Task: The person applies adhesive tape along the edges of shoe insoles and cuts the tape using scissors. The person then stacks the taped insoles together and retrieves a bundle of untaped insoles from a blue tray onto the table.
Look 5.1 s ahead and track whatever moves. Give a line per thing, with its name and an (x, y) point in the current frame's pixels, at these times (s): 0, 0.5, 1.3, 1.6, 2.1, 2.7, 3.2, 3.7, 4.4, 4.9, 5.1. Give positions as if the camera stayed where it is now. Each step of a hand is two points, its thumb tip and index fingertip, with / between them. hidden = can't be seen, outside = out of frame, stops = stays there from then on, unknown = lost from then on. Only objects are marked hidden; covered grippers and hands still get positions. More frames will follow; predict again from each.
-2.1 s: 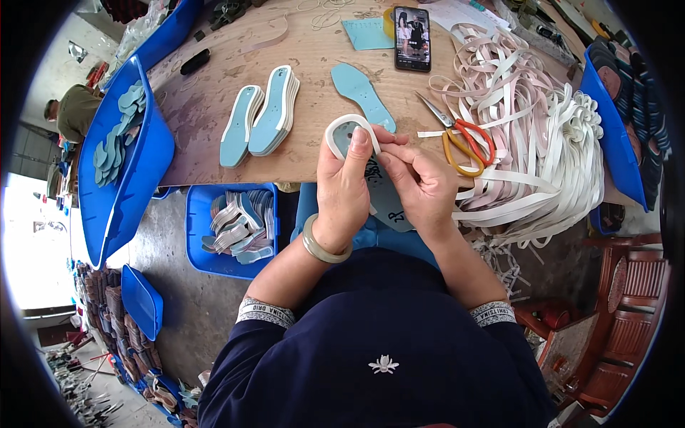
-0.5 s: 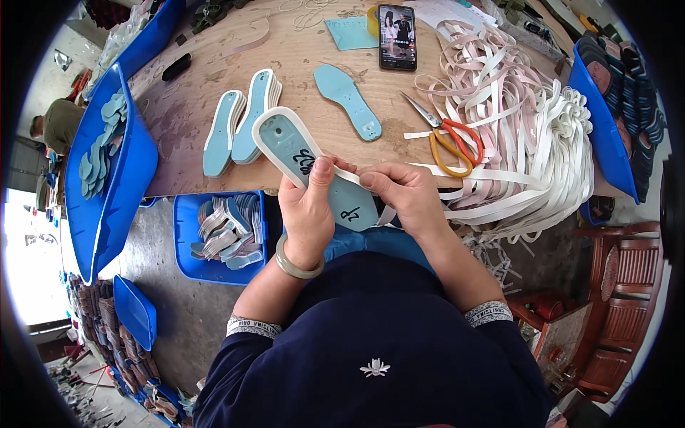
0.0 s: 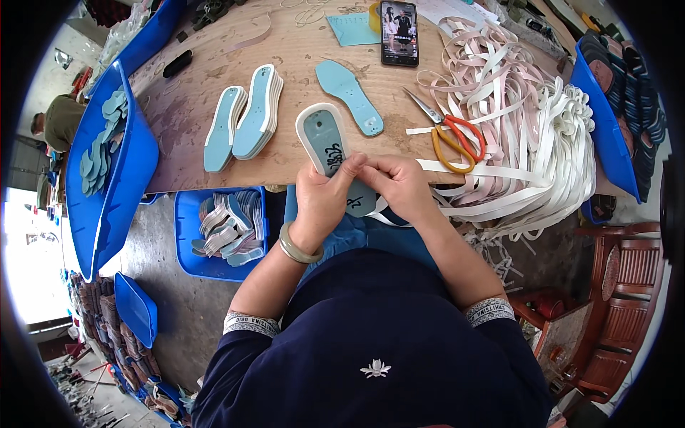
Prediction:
blue insole with black writing: (335, 158) (334, 143) (341, 145) (349, 140) (333, 153) (352, 187) (314, 119) (348, 120) (298, 128) (221, 125) (225, 122)
red and yellow scissors: (447, 128) (447, 128) (447, 128) (442, 124) (449, 141) (397, 218) (412, 176) (430, 118) stops
white tape strip: (387, 219) (382, 215) (394, 187) (391, 180) (362, 187) (373, 209) (373, 202) (373, 202) (364, 203) stops
left hand: (359, 151)/(362, 163) (341, 128)/(356, 148) (364, 162)/(367, 152) (353, 155)/(351, 149) (346, 157)/(339, 145) (354, 166)/(350, 157) (333, 132)/(330, 127) (361, 127)/(373, 132) (325, 121)/(295, 92) (235, 113)/(221, 109) (239, 113)/(224, 111)
right hand: (360, 169)/(356, 168) (358, 161)/(353, 157) (391, 142)/(377, 126) (441, 135)/(444, 110) (455, 183)/(455, 138) (377, 253)/(386, 202) (402, 191)/(409, 164) (371, 143)/(368, 158) (344, 165)/(346, 162) (385, 200)/(380, 195) (389, 199)/(387, 197)

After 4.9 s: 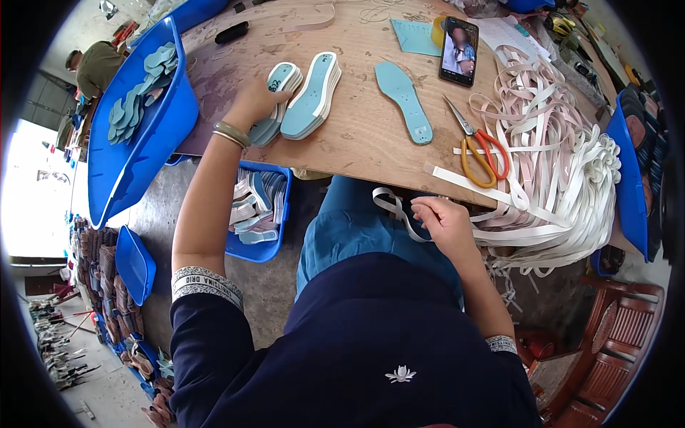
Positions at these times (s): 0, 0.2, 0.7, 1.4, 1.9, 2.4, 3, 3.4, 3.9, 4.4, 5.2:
blue insole with black writing: (272, 102) (279, 100) (293, 93) stops
plain blue insole: (405, 100) (405, 100) (405, 100) (405, 100) (405, 100) (399, 127) (413, 141) (427, 151) (436, 166) (389, 146) (383, 143)
white tape strip: (396, 207) (399, 207) (446, 230) (411, 183) (413, 230) (458, 176) (439, 162) (448, 168) (452, 222) (410, 135) (406, 146)
left hand: (285, 94)/(272, 86) (289, 94)/(273, 89) (272, 79)/(252, 64) (371, 201)/(379, 191) (393, 81)/(365, 71) (389, 90)/(397, 93) (391, 123)/(403, 122) (393, 136)/(406, 132) (431, 170)/(444, 149) (364, 112)/(402, 96) (398, 131)/(404, 129)
right hand: (419, 209)/(415, 203) (422, 209)/(420, 206) (378, 202)/(372, 190) (425, 195)/(420, 176) (406, 222)/(408, 222) (449, 165)/(447, 157) (438, 143)/(432, 140) (441, 156)/(439, 152) (425, 170)/(423, 167) (421, 152)/(414, 144) (399, 157)/(395, 151)

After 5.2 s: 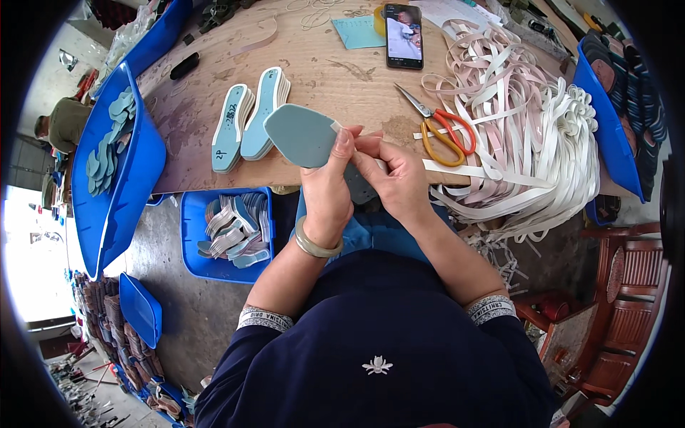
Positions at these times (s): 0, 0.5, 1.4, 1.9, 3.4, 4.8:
plain blue insole: (323, 150) (295, 162) (268, 174) (343, 170) (352, 177) (321, 157)
white tape strip: (353, 146) (336, 166) (335, 184) (368, 158) (359, 149) (359, 157)
left hand: (346, 132)/(355, 129) (303, 135)/(319, 125) (281, 157)/(302, 142) (348, 136)/(336, 85) (342, 138)/(355, 130) (333, 138)/(350, 138)
right hand: (355, 157)/(350, 152) (355, 180)/(349, 172) (353, 196)/(348, 186) (401, 157)/(400, 158) (376, 164)/(373, 154) (372, 155)/(367, 155)

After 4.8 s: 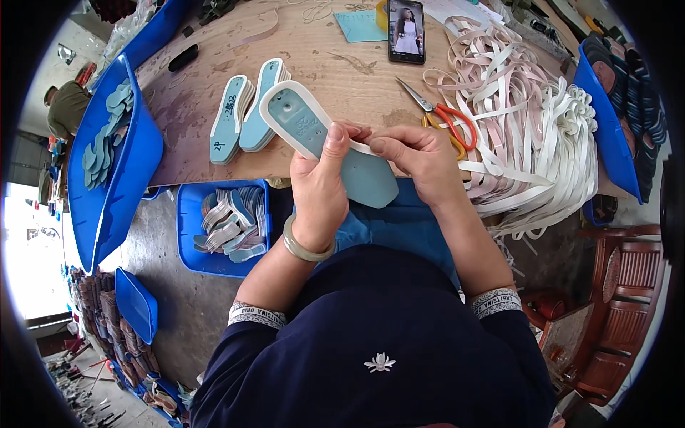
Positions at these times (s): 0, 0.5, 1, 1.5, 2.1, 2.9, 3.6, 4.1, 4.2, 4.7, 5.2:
plain blue insole: (326, 144) (337, 142) (342, 142) (387, 163) (262, 112) (304, 105) (336, 155) (293, 114) (299, 116) (352, 111) (230, 108)
red and yellow scissors: (438, 113) (438, 113) (438, 113) (438, 113) (438, 113) (432, 116) (383, 176) (412, 159) (434, 149) (454, 129) (454, 129)
white tape strip: (362, 148) (368, 148) (372, 152) (412, 171) (439, 112) (421, 76) (415, 82) stops
left hand: (336, 128)/(353, 128) (353, 127)/(363, 134) (364, 141)/(364, 140) (383, 181)/(391, 170) (248, 116)/(252, 97) (323, 105)/(326, 105) (344, 130)/(337, 122) (315, 118)/(318, 115) (314, 114)/(324, 113) (370, 117)/(370, 112) (249, 102)/(228, 83)
right hand: (375, 146)/(370, 146) (375, 154)/(374, 155) (372, 159)/(368, 160) (413, 170)/(403, 156) (599, 173)/(593, 160) (448, 148)/(443, 116) (373, 221)/(376, 169) (413, 186)/(406, 153) (444, 167)/(432, 136) (377, 129)/(373, 151) (330, 146)/(318, 146)

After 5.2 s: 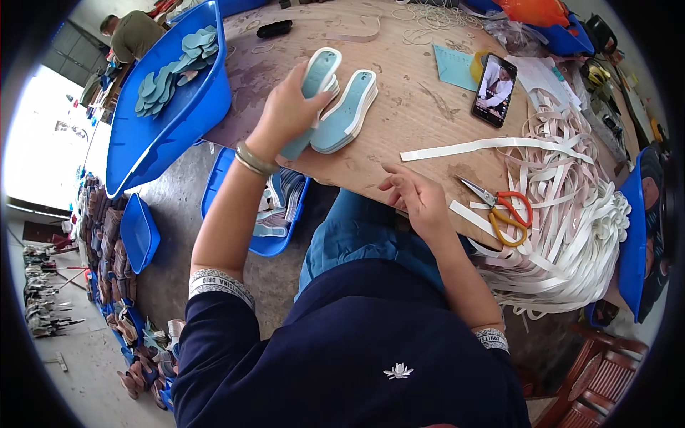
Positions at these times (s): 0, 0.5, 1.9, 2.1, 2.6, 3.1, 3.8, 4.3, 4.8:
plain blue insole: (309, 102) (304, 110) (333, 100) (331, 102) (350, 105) hidden hidden hidden hidden
short stack of taped insoles: (324, 98) (311, 112) (350, 103) (350, 103) (371, 108) hidden hidden hidden hidden
tall stack of taped insoles: (346, 113) (346, 113) (346, 113) (346, 113) (355, 109) (386, 105) (352, 108) (356, 110) (348, 110)
left hand: (331, 103)/(314, 77) (318, 104)/(309, 87) (336, 80)/(335, 87) (338, 81)/(335, 85) (367, 92)/(357, 90) (372, 126)/(377, 87) (348, 122)/(328, 86) (310, 97)/(327, 92) (302, 95)/(328, 95)
right hand: (394, 177)/(382, 171) (407, 198)/(396, 192) (414, 202)/(400, 195) (415, 201)/(402, 195) (409, 201)/(398, 195) (388, 116)/(396, 70) (370, 134)/(381, 76) (399, 85)/(388, 92) (367, 107)/(374, 91)

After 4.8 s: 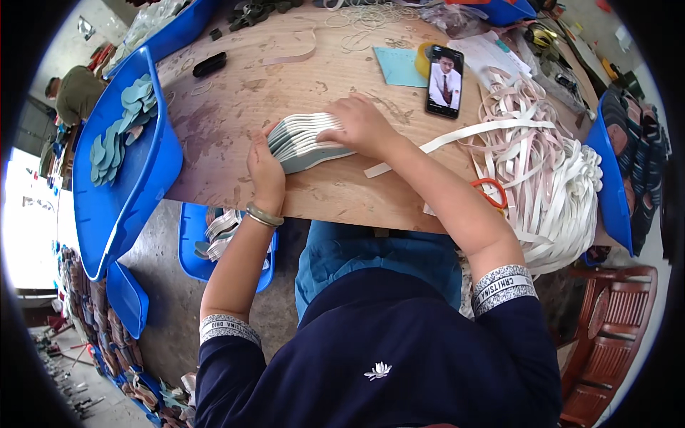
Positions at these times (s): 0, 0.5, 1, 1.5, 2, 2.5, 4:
tall stack of taped insoles: (307, 140) (298, 140) (322, 111) (322, 111) (319, 131) (314, 126) (248, 151)
left hand: (256, 131)/(282, 124) (252, 131)/(274, 123) (298, 122)/(289, 83) (325, 140)/(296, 97) (324, 158)/(284, 106) (323, 151)/(279, 101) (220, 158)/(263, 123)
right hand: (324, 130)/(328, 110) (312, 160)/(312, 113) (312, 155)/(307, 120) (353, 95)/(343, 86) (369, 46)/(368, 48) (369, 44)/(367, 47) (302, 116)/(303, 122)

